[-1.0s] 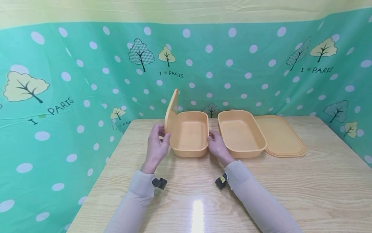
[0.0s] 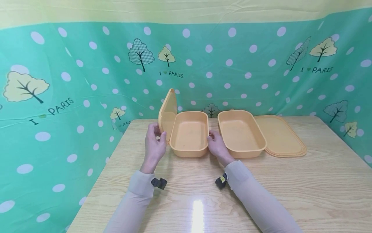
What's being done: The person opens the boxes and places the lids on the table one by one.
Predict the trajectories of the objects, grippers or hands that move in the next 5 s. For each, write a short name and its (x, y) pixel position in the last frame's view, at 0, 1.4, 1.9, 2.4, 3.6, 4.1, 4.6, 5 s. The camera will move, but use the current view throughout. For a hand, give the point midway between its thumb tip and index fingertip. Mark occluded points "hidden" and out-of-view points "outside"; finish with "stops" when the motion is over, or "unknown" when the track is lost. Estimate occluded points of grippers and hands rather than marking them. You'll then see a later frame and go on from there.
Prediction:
small orange plastic lid: (168, 115) (165, 117) (165, 117) (166, 119) (167, 121) stops

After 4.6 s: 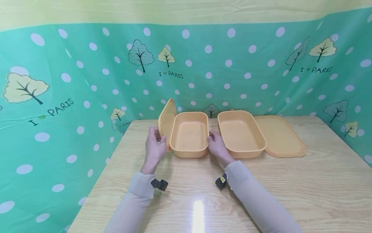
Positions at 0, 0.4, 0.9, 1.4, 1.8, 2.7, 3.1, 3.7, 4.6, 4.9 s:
small orange plastic lid: (167, 124) (167, 124) (167, 125) (165, 126) (164, 126) (162, 127) (162, 128) (160, 130) stops
left hand: (160, 134) (161, 135) (160, 136) (157, 136) (154, 137) (150, 138) (149, 139) (146, 140) (142, 140) (140, 140)

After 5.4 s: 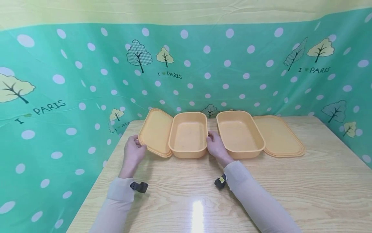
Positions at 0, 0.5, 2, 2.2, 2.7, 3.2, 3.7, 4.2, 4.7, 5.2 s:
small orange plastic lid: (156, 133) (155, 133) (154, 136) (154, 137) (154, 138) stops
left hand: (137, 142) (135, 144) (132, 152) (132, 153) (133, 154) (134, 158) (135, 160) stops

